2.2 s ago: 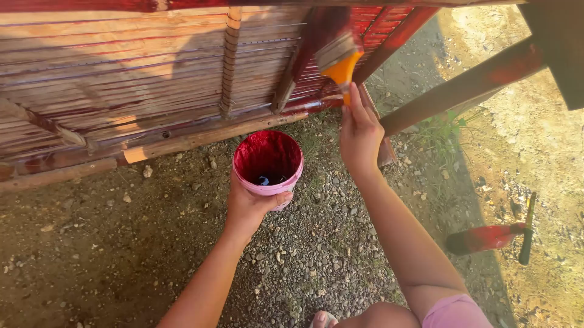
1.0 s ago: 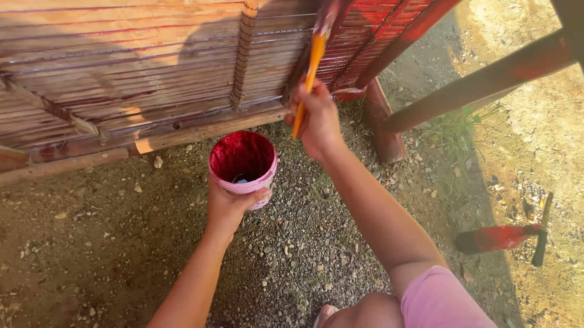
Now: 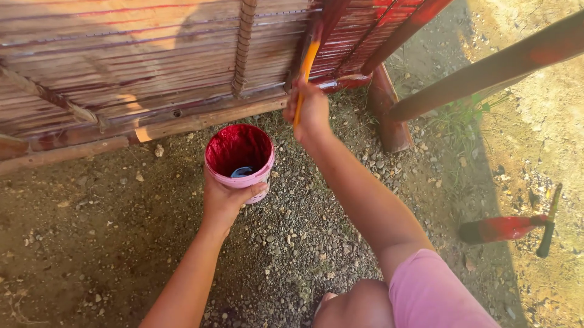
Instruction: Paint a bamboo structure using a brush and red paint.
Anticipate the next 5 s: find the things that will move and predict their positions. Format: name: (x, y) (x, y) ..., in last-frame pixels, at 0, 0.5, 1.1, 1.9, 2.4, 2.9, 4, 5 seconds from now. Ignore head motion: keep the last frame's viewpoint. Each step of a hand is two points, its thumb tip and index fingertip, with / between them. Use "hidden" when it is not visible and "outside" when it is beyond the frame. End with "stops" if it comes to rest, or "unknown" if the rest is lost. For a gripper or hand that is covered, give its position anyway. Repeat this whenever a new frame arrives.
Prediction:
pink paint container: (239, 159) (238, 162) (244, 163) (253, 167) (258, 168) (260, 169) (262, 165) (247, 177)
orange-handled paintbrush: (311, 53) (308, 94) (331, 77) (320, 82) (300, 109) (312, 106) (297, 109) (307, 84)
left hand: (265, 188)/(227, 147) (265, 190)/(226, 149) (270, 192)/(233, 151) (277, 195)/(240, 154) (280, 196)/(243, 156) (282, 198)/(247, 157) (283, 196)/(247, 153) (270, 204)/(235, 166)
right hand: (302, 78)/(295, 84) (310, 108)/(298, 114) (334, 101)/(335, 92) (321, 102)/(318, 96) (307, 125)/(307, 122) (316, 122)/(318, 115) (303, 115)/(304, 125) (320, 100)/(316, 98)

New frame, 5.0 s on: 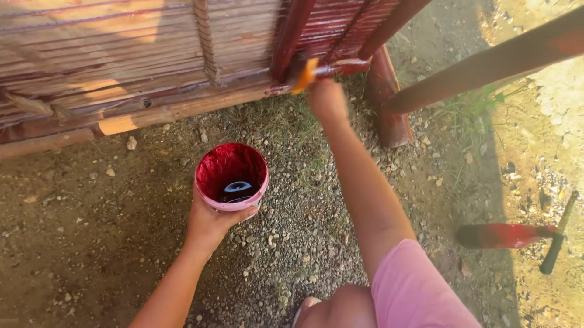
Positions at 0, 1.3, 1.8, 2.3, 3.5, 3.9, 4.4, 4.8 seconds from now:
pink paint container: (232, 179) (240, 173) (233, 169) (223, 166) (234, 166) (236, 163) (229, 158) (228, 156)
orange-handled paintbrush: (306, 75) (366, 47) (286, 88) (363, 9) (295, 7) (259, 28) (266, 31) (267, 43)
left hand: (256, 210)/(219, 167) (265, 210)/(227, 157) (258, 205)/(218, 154) (252, 205)/(211, 149) (260, 204)/(224, 152) (261, 198)/(216, 149) (256, 193)/(209, 144) (257, 191)/(211, 143)
right hand: (319, 92)/(315, 90) (361, 75)/(354, 62) (285, 102)/(280, 108) (356, 13)/(348, 30) (311, 28)/(302, 39) (275, 54)/(275, 55) (276, 64)/(274, 54) (276, 76)/(275, 71)

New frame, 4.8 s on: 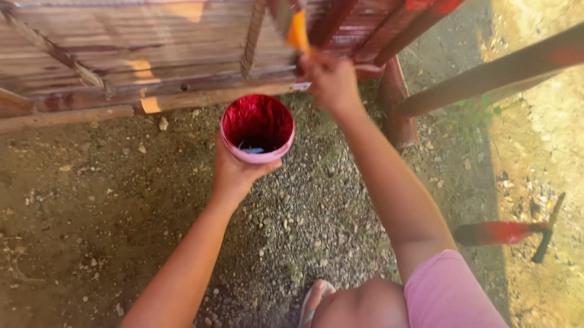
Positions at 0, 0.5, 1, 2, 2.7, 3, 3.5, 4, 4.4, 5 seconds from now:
pink paint container: (257, 130) (249, 131) (251, 134) (253, 137) (254, 142) (251, 143) (265, 144) (227, 130) (227, 133) (223, 137)
orange-handled paintbrush: (297, 30) hidden hidden (324, 21) (328, 42) (325, 46) (286, 50) (317, 83) (253, 133) (232, 142)
left hand: (282, 164)/(241, 118) (273, 165)/(227, 119) (274, 168)/(233, 123) (277, 172)/(239, 122) (278, 173)/(238, 127) (274, 173)/(236, 128) (285, 175)/(249, 130) (243, 157)/(192, 114) (238, 160)/(204, 104) (220, 162)/(219, 106)
right hand: (303, 61)/(301, 58) (351, 7)/(343, 14) (349, 13)/outside (339, 44)/(342, 34) (325, 59)/(329, 51) (339, 65)/(333, 54) (309, 63)/(302, 52) (343, 94)/(334, 82) (273, 143)/(262, 133) (247, 148)/(239, 139)

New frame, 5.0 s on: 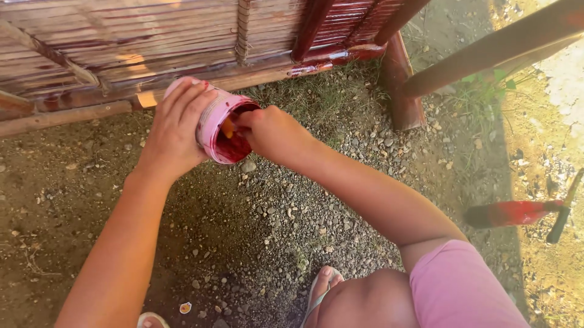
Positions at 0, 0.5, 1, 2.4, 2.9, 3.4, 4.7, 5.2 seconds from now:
pink paint container: (219, 124) (224, 116) (227, 108) (239, 128) (252, 137) (265, 148) (263, 153) (262, 155)
orange-handled paintbrush: (228, 128) (275, 110) (287, 111) (319, 21) (293, 27) (308, 23) (283, 42) (292, 54)
left hand: (218, 150)/(213, 92) (231, 154)/(200, 93) (246, 140)/(204, 96) (258, 159)/(219, 109) (267, 168)/(235, 122) (277, 178)/(248, 132) (274, 184)/(248, 137) (273, 186)/(247, 140)
right hand: (244, 134)/(235, 126) (299, 118)/(287, 107) (310, 117)/(300, 118) (319, 58)/(331, 30) (300, 64)/(305, 38) (294, 57)/(306, 39) (293, 69)/(291, 51) (288, 70)/(292, 63)

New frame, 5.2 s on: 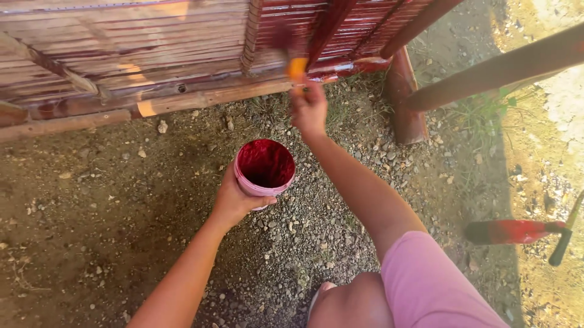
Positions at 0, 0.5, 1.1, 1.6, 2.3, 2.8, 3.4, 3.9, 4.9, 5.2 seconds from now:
orange-handled paintbrush: (297, 68) (296, 73) (324, 25) (293, 67) (295, 75) (300, 73) (292, 64) (279, 67) (299, 79) (280, 76)
right hand: (292, 84)/(296, 77) (292, 91)/(294, 83) (312, 48)/(309, 44) (289, 76)/(277, 82) (296, 86)/(286, 94) (303, 87)/(298, 96) (304, 78)/(313, 79) (293, 83)/(295, 81) (296, 94)/(291, 92) (290, 86)/(278, 88)

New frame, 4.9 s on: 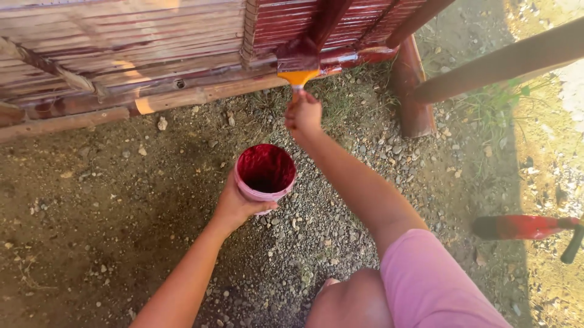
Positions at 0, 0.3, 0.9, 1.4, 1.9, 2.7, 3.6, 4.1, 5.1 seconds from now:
pink paint container: (266, 175) (260, 179) (267, 175) (265, 174) (269, 177) (265, 180) (276, 182) (265, 175) (269, 172)
orange-handled paintbrush: (298, 77) (279, 73) (290, 67) (286, 62) (305, 49) (289, 74) (292, 67) (295, 90) (317, 87)
left hand: (276, 207)/(250, 160) (273, 211)/(246, 159) (278, 207)/(254, 160) (276, 207)/(250, 158) (279, 209)/(256, 161) (276, 213)/(253, 163) (285, 215)/(264, 164) (275, 206)/(249, 159) (279, 204)/(254, 157)
right hand: (296, 92)/(290, 89) (290, 83)/(277, 85) (284, 78)/(281, 80) (271, 73)/(273, 74) (292, 78)/(290, 64) (295, 75)/(292, 83) (293, 77)/(291, 82) (301, 95)/(299, 103) (314, 93)/(311, 99)

